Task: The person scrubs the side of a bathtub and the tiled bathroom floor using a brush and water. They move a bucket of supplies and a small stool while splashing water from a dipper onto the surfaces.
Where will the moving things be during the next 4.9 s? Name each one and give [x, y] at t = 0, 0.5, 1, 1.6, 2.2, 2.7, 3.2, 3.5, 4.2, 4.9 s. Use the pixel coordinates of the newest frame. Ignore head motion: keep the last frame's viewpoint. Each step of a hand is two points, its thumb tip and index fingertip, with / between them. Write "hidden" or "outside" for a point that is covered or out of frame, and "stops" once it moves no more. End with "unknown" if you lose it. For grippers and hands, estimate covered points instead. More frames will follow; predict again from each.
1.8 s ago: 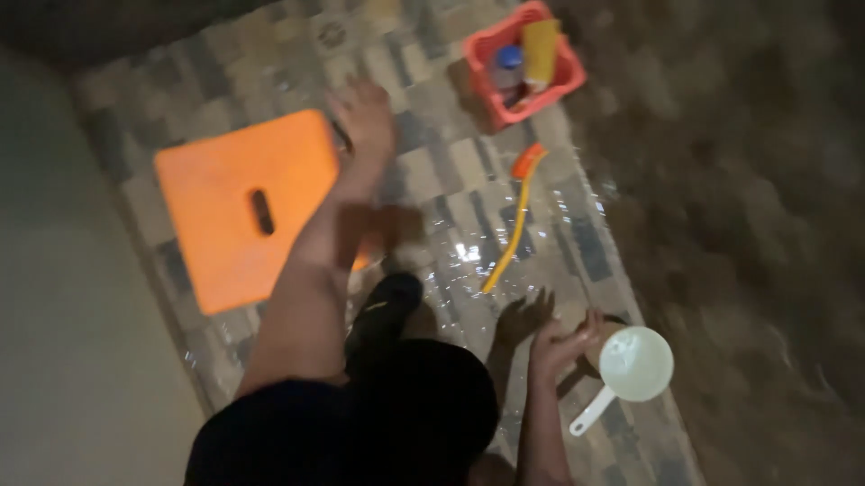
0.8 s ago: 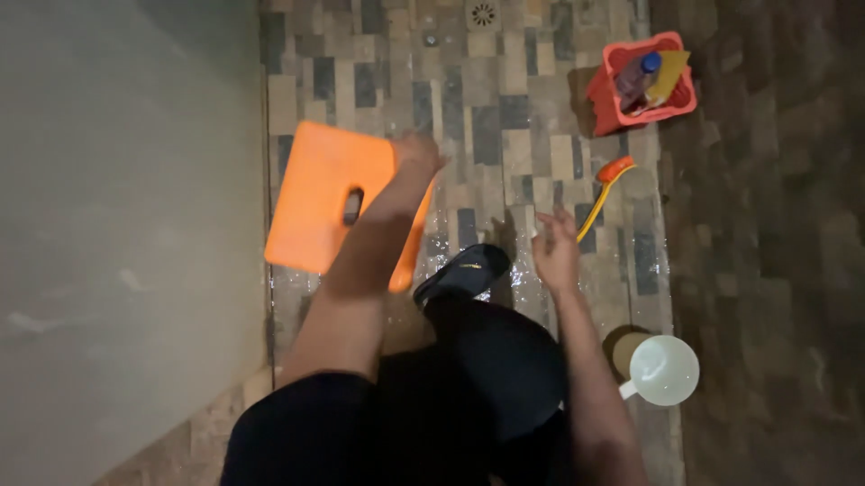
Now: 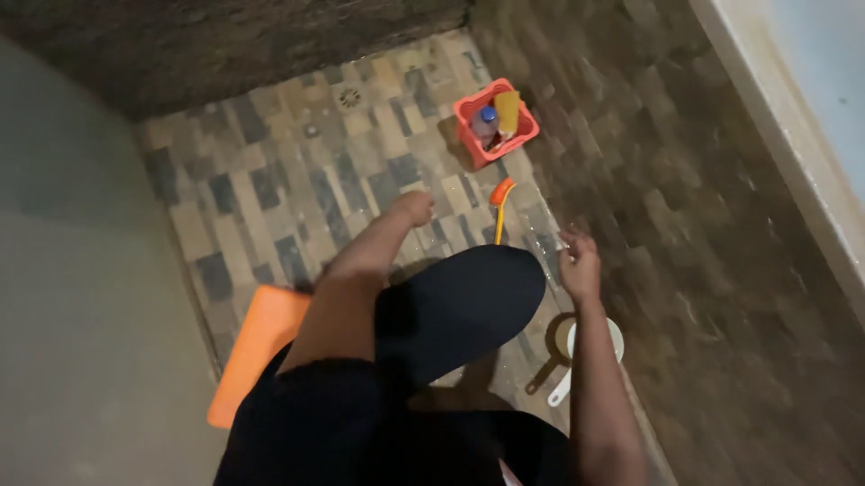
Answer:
coral plastic basket of cleaning supplies: [495, 121] [495, 121] [495, 121] [495, 121] [495, 121] [513, 90] [397, 66] [380, 64] [388, 41] [388, 41]
yellow long-handled scrub brush: [501, 220] [501, 220] [501, 220] [501, 220] [527, 224] [538, 224] [482, 177] [491, 169] [510, 173] [523, 188]
left hand: [428, 211]/[430, 207] [434, 200]/[442, 191] [421, 183]/[423, 170] [461, 133]/[454, 108] [509, 171]/[501, 162] [507, 148]/[506, 144] [384, 132]/[379, 124] [363, 132]/[358, 124] [399, 160]/[393, 147] [409, 158]/[413, 143]
right hand: [563, 249]/[562, 235] [511, 274]/[516, 265] [535, 223]/[537, 216] [490, 138]/[504, 106] [520, 230]/[529, 231] [536, 237]/[540, 244] [485, 196]/[490, 202] [494, 189]/[500, 197] [497, 198]/[507, 204] [504, 206]/[513, 214]

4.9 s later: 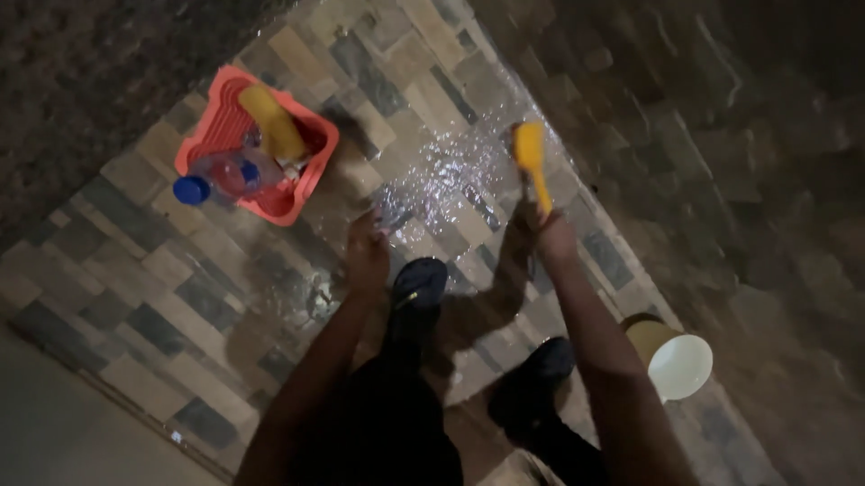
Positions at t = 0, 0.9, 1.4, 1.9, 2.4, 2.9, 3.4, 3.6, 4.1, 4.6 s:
yellow long-handled scrub brush: [542, 192] [452, 234] [508, 194] [536, 209] [479, 257] [539, 232] [536, 203] [466, 172] [494, 142] [441, 136]
left hand: [378, 234]/[376, 211] [382, 231]/[382, 206] [385, 236]/[384, 206] [386, 239]/[388, 209] [404, 238]/[401, 204] [422, 231]/[428, 197] [432, 227]/[434, 197] [428, 236]/[421, 207] [402, 214]/[381, 186] [400, 212]/[376, 178]
right hand: [522, 225]/[536, 227] [481, 243]/[492, 234] [506, 224]/[518, 222] [517, 240]/[530, 242] [515, 258]/[525, 256] [532, 259]/[551, 261] [532, 231]/[551, 232] [476, 192]/[489, 191] [488, 174]/[513, 176] [449, 157]/[471, 160]

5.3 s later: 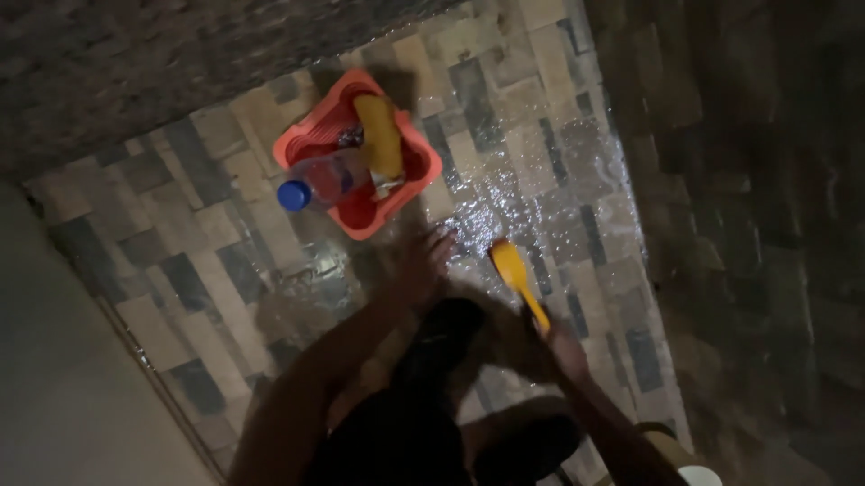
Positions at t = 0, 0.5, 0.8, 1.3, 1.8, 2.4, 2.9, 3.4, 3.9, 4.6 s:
yellow long-handled scrub brush: [532, 304] [523, 302] [599, 210] [633, 302] [492, 105] [535, 95] [512, 164] [569, 165] [506, 231] [649, 284]
left hand: [443, 267]/[449, 245] [443, 260]/[443, 227] [459, 259]/[449, 223] [474, 241]/[472, 207] [481, 253]/[474, 216] [484, 257]/[477, 219] [480, 256]/[471, 219] [455, 247]/[447, 226] [386, 248]/[376, 233] [370, 191]/[348, 189]
right hand: [538, 326]/[543, 312] [531, 309]/[541, 303] [581, 243]/[595, 236] [616, 314]/[631, 310] [503, 129]/[519, 132] [517, 132]/[524, 142] [527, 179]/[536, 167] [540, 213]/[555, 210] [506, 244]/[517, 256] [647, 316]/[661, 310]

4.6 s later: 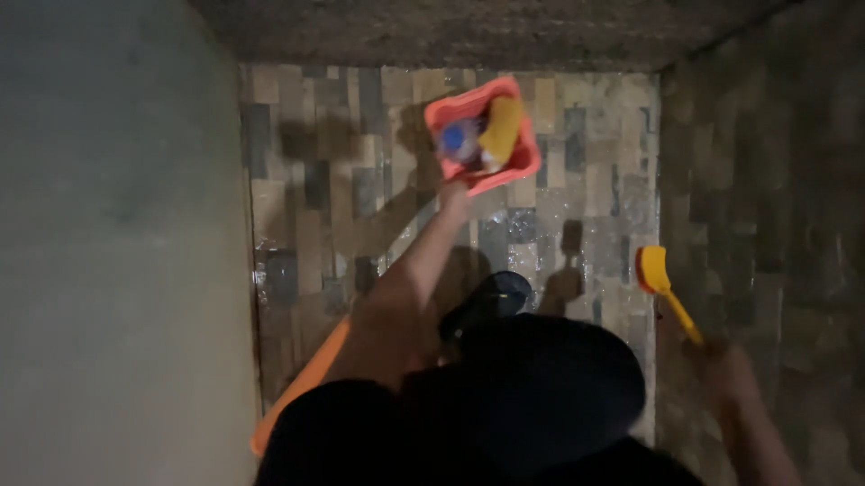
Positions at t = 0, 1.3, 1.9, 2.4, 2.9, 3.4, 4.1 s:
coral plastic basket of cleaning supplies: [482, 136] [421, 127] stops
yellow long-handled scrub brush: [681, 315] [617, 137] [556, 172] [620, 136] [548, 179] [540, 172] [551, 154]
left hand: [467, 181]/[446, 177] [461, 197]/[458, 186] [491, 210]/[493, 194] [500, 212]/[500, 199] [499, 212]/[500, 198] [492, 216]/[493, 202] [482, 218]/[481, 192]
right hand: [675, 339]/[685, 341] [604, 157]/[615, 166] [572, 186]/[579, 187] [594, 172]/[598, 182] [558, 196]/[564, 197] [546, 186]/[550, 188] [563, 188]/[571, 188]

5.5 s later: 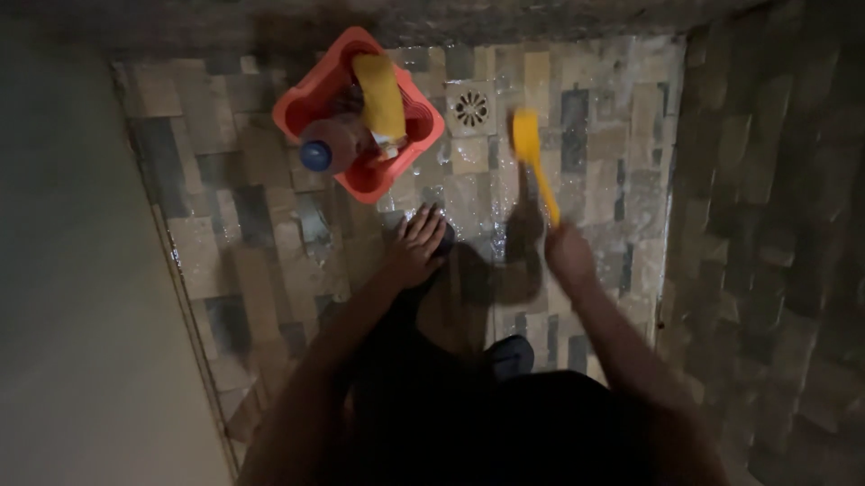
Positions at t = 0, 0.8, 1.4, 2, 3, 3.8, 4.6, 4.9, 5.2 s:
yellow long-handled scrub brush: [543, 185] [562, 219] [561, 176] [569, 117] [583, 123] [625, 133] [632, 161] [564, 208] [541, 224]
left hand: [444, 261]/[442, 219] [446, 264]/[446, 222] [448, 265]/[446, 226] [446, 265]/[445, 223] [445, 262]/[448, 221] [464, 173]/[478, 137] [429, 159]/[453, 127] [420, 171]/[446, 125] [424, 167]/[440, 126]
right hand: [553, 239]/[561, 240] [570, 250]/[579, 250] [571, 212]/[582, 208] [571, 160]/[581, 160] [572, 166]/[572, 172] [597, 172]/[600, 173] [607, 202]/[615, 209] [592, 240]/[601, 248] [578, 255]/[587, 254]

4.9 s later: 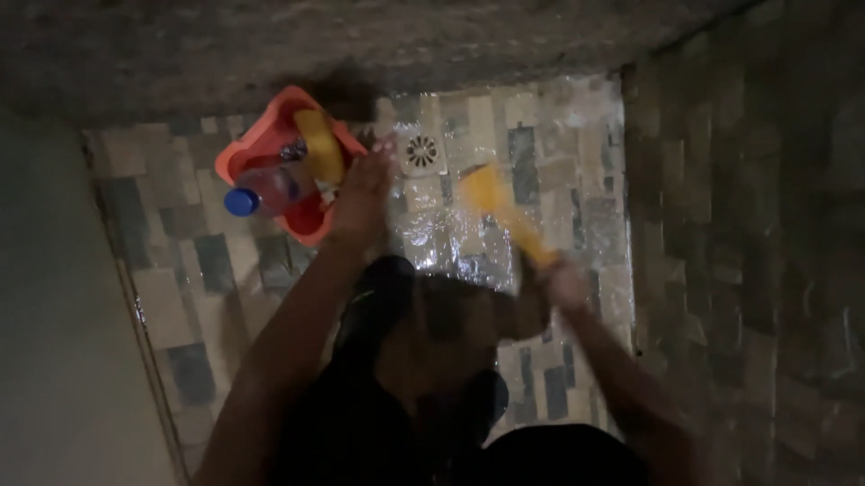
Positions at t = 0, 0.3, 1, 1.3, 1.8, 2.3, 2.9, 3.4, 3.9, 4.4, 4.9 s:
yellow long-handled scrub brush: [520, 232] [500, 249] [567, 172] [570, 243] [574, 254] [571, 242] [585, 202] [602, 210] [610, 205] [602, 148] [559, 163]
left hand: [371, 204]/[392, 160] [376, 200]/[388, 161] [372, 194]/[391, 162] [363, 193]/[390, 158] [362, 182]/[390, 150] [357, 183]/[386, 145] [360, 185]/[390, 142] [360, 184]/[389, 145] [361, 180]/[390, 142] [354, 182]/[388, 141] [354, 185]/[388, 143]
right hand: [549, 261]/[559, 268] [537, 276]/[546, 274] [564, 219]/[573, 223] [565, 274]/[571, 268] [577, 277]/[582, 290] [577, 256]/[584, 266] [586, 230]/[599, 239] [601, 230]/[607, 230] [609, 237]/[614, 233] [584, 174]/[590, 195] [548, 199]/[555, 212]

